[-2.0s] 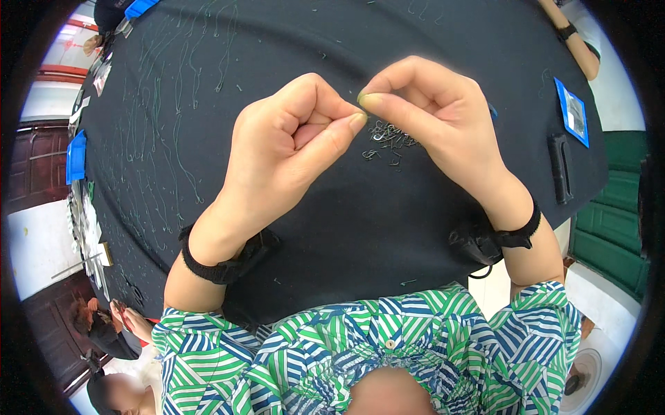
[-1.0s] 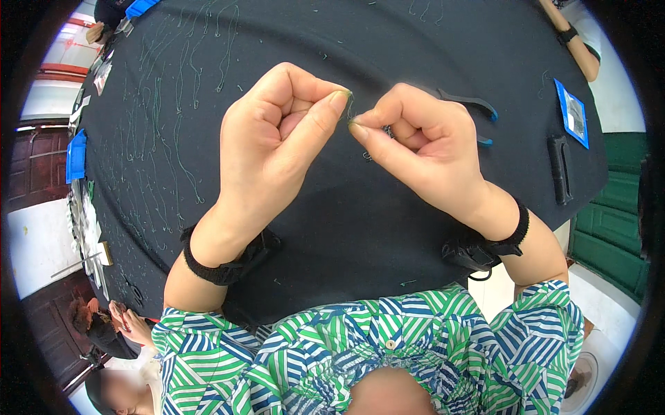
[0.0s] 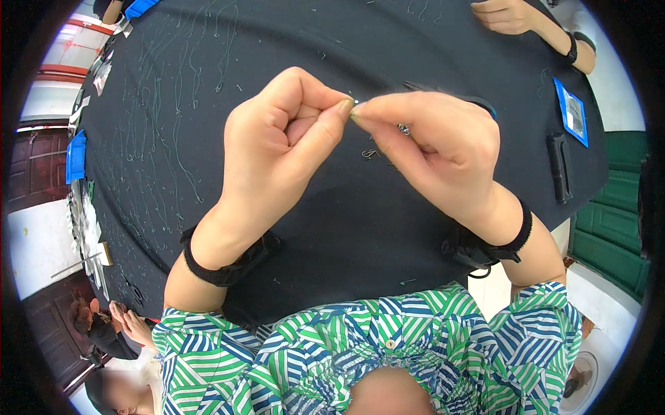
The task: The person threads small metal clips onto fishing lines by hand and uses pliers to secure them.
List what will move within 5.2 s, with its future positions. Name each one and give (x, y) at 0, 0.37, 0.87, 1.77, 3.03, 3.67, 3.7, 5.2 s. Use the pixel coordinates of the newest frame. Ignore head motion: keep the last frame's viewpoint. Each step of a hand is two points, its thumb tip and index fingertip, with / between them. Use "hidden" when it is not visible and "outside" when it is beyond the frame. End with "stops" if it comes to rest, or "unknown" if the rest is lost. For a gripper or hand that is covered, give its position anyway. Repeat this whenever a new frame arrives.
left hand: (343, 110)/(333, 113) (349, 123)/(342, 123) (336, 108)/(332, 107) (336, 93)/(339, 96) (346, 104)/(345, 104) (344, 105)/(344, 103) (343, 105)/(343, 103) (341, 107)/(335, 110)
right hand: (371, 126)/(371, 117) (378, 103)/(372, 87) (351, 127)/(350, 129) (353, 127)/(344, 135) (369, 105)/(375, 94) (371, 104)/(374, 93) (371, 104)/(374, 93) (358, 119)/(364, 121)

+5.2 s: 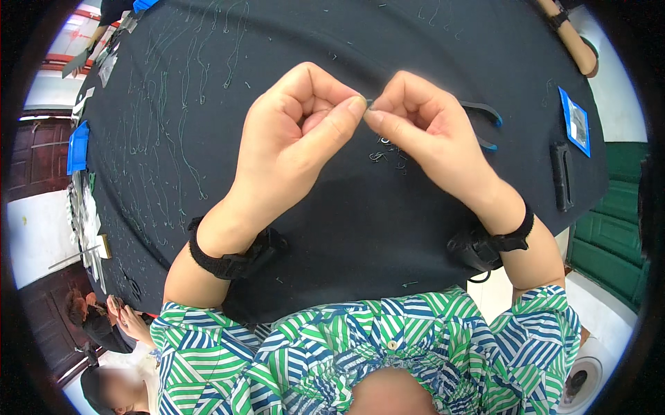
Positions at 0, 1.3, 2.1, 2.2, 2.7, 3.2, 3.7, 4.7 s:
green fishing line with metal clip: (368, 103) (382, 110) (382, 110) (382, 109) (359, 89) (325, 74) (303, 56) (329, 68)
left hand: (357, 107)/(350, 110) (368, 125)/(360, 124) (363, 124)/(358, 121) (363, 124)/(358, 120) (340, 85)/(344, 85) (312, 65)/(305, 92) (286, 55)/(296, 65) (315, 75)/(304, 77)
right hand: (372, 120)/(377, 123) (389, 100)/(386, 95) (392, 107)/(391, 100) (391, 101)/(388, 95) (365, 157)/(369, 156) (361, 193)/(364, 188) (392, 126)/(385, 106) (462, 126)/(472, 119)

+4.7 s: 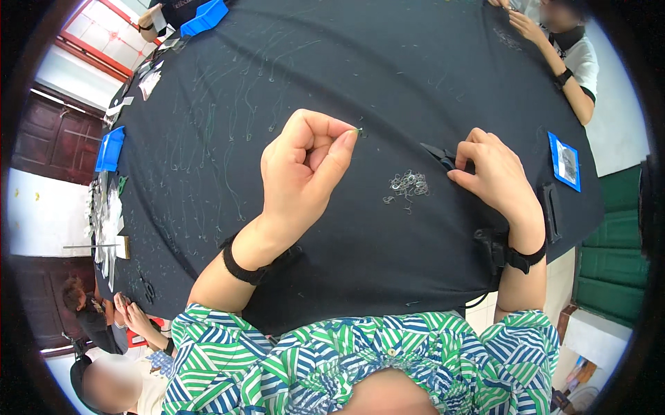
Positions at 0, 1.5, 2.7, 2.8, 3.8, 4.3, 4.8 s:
black pliers with blue-tipped handles: (453, 163) (453, 163) (453, 163) (453, 163) (450, 137) (417, 154) (416, 155)
green fishing line with metal clip: (359, 131) (395, 175) (380, 159) (377, 152) (363, 131) stops
left hand: (350, 135)/(342, 135) (379, 179)/(375, 172) (372, 161)/(367, 164) (369, 154)/(366, 156) (353, 135)/(351, 137) stops
right hand: (460, 176)/(468, 169) (404, 177)/(404, 178) (436, 158)/(447, 150) (455, 168)/(467, 153) (446, 156)/(466, 153) (426, 182)/(440, 166) (419, 177)/(435, 166)

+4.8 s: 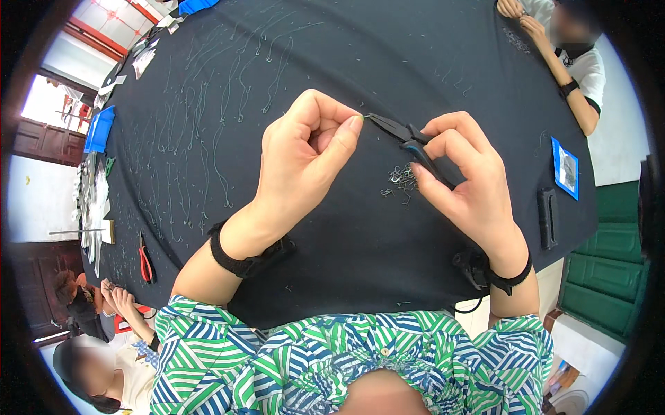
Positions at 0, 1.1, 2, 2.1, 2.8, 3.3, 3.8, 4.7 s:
black pliers with blue-tipped handles: (421, 146) (540, 104) (475, 151) (473, 154) (468, 156) stops
green fishing line with metal clip: (367, 116) (413, 60) (325, 86) (346, 100) (396, 160) (395, 161) (394, 150) (493, 113)
left hand: (356, 123)/(348, 126) (313, 82)/(308, 79) (315, 89)/(311, 89) (336, 104)/(332, 103) (381, 163)/(377, 157) (382, 166)/(377, 159) (370, 155)/(366, 151) (444, 125)/(447, 130)
right hand: (422, 171)/(440, 160) (533, 109)/(542, 113) (478, 165)/(488, 158) (477, 163)/(487, 155) (401, 171)/(405, 171) (404, 172)/(410, 171) (420, 157)/(425, 152) (536, 111)/(548, 108)

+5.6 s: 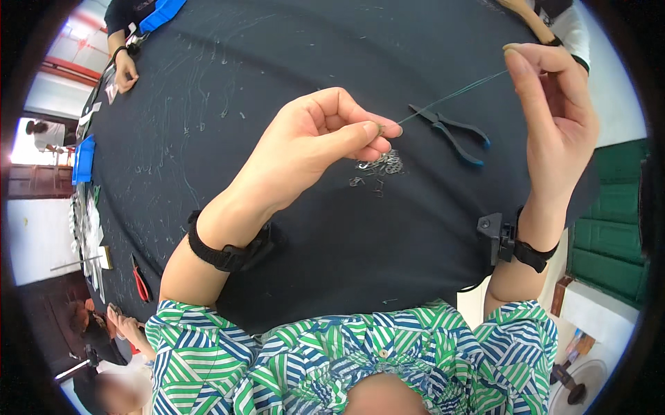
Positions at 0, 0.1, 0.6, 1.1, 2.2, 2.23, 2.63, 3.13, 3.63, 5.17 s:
green fishing line with metal clip: (447, 98) (424, 99) (367, 131) (359, 139) (369, 138) (369, 138) (364, 139) (393, 83) (174, 180) hidden
left hand: (371, 121)/(371, 128) (359, 118)/(359, 126) (351, 127)/(350, 133) (350, 132)/(351, 136) (357, 142)/(355, 139) (357, 142)/(355, 141) (355, 137)/(354, 140) (306, 107)/(306, 107) (155, 185)/(153, 185) (233, 80)/(240, 82)
right hand: (517, 66)/(519, 51) (486, 67)/(491, 48) (388, 145)/(380, 116) (377, 149)/(376, 132) (389, 147)/(388, 138) (389, 147)/(388, 138) (390, 143)/(386, 132) (481, 76)/(484, 81) (432, 132)/(439, 134) (475, 87)/(472, 74)

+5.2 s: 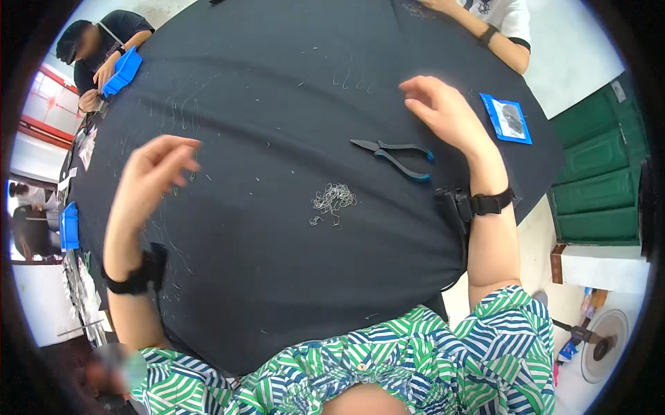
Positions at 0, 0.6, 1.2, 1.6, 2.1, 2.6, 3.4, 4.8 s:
green fishing line with metal hook: (371, 85) (371, 85) (347, 131) (319, 173) (310, 170) (241, 193) (291, 181) (309, 171)
left hand: (186, 149)/(194, 148) (326, 210)/(333, 212) (315, 189)/(325, 190) (309, 188)/(301, 165) (295, 178)/(292, 169) (169, 144)/(175, 125) (252, 198)/(250, 165) (293, 175)/(296, 180)
right hand: (412, 101)/(408, 88) (377, 112)/(366, 97) (353, 125)/(357, 119) (321, 165)/(322, 164) (312, 172)/(310, 174) (315, 258)/(317, 251) (327, 179)/(330, 173) (343, 199)/(343, 193)

